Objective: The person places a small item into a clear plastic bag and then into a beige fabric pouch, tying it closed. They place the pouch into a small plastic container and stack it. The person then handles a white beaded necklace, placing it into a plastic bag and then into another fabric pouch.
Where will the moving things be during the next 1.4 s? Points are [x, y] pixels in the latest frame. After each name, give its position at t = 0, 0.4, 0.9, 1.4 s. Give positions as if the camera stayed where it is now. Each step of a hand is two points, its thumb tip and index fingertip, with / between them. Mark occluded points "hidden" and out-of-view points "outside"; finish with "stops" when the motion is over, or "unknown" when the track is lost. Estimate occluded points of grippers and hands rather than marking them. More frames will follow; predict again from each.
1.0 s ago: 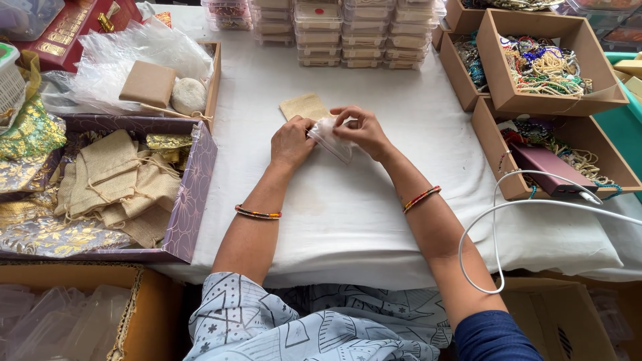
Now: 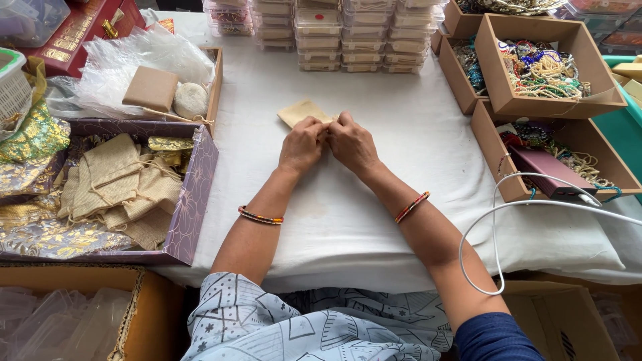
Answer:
beige fabric pouch: [303, 114] [305, 113] [318, 120] [325, 122]
left hand: [324, 135]/[328, 128] [323, 138]/[332, 126] [315, 143]/[310, 123] [317, 139]/[315, 123]
right hand: [327, 134]/[332, 129] [324, 139]/[333, 119] [330, 157]/[327, 129] [329, 142]/[337, 128]

